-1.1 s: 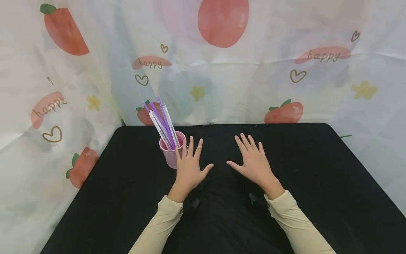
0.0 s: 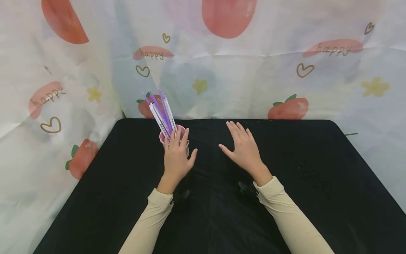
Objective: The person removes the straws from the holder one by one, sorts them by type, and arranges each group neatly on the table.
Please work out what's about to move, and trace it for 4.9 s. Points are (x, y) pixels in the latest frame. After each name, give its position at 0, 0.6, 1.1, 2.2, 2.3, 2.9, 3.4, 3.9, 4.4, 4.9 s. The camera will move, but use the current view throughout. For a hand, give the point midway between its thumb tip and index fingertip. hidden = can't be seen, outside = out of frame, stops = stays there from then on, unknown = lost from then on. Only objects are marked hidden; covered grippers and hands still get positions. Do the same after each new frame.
left hand: (200, 139) (179, 138) (173, 140) stops
right hand: (231, 134) (212, 128) (194, 127) (183, 119) (183, 119) (181, 123) (181, 123) (182, 122) (181, 118) (182, 116)

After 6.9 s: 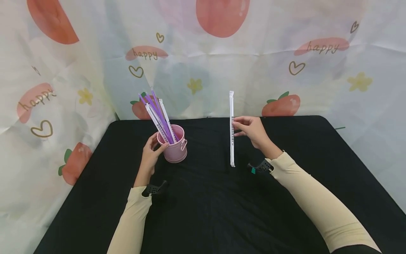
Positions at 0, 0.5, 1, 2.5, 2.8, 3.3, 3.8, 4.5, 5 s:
white paper-wrapped straw: (232, 129) (238, 142) (241, 149) (235, 155) (235, 154) (221, 147) stops
right hand: (239, 123) (245, 137) (246, 143) (243, 149) (243, 149) (244, 145) (239, 139) (219, 125) (200, 115)

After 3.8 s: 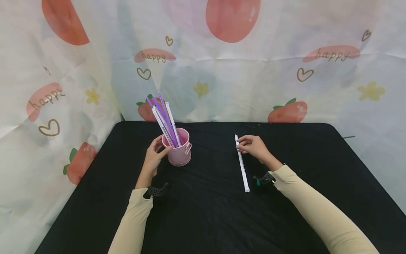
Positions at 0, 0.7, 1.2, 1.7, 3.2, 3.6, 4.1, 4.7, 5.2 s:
right hand: (244, 144) (224, 130) (205, 119) (187, 118) (173, 121) (171, 122) (171, 129) (171, 129) (176, 116)

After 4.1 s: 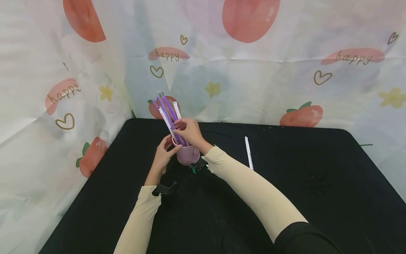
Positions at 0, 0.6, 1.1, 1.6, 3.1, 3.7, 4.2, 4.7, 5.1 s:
purple straw in clear wrapper: (174, 126) (175, 123) (180, 114) (188, 99) (245, 118) (276, 139) (290, 149) (294, 157) (295, 159)
right hand: (181, 128) (182, 128) (187, 115) (195, 99) (250, 118) (279, 135) (293, 142) (296, 151) (296, 153)

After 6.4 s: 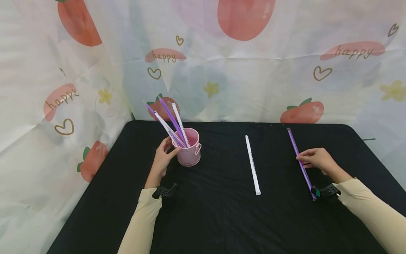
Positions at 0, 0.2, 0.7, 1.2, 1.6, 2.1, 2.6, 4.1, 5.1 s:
right hand: (303, 158) (303, 158) (302, 159) (304, 158) (307, 157) (302, 152) (297, 148) (255, 128) (222, 123)

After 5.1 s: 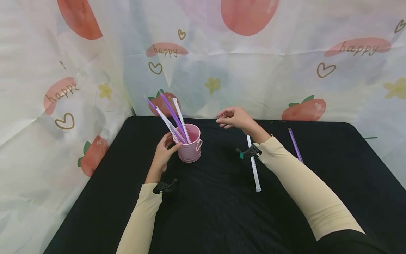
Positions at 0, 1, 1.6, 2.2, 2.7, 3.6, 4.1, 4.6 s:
right hand: (224, 120) (201, 120) (192, 124) (184, 129) (181, 132) (181, 137) (182, 137) (181, 133)

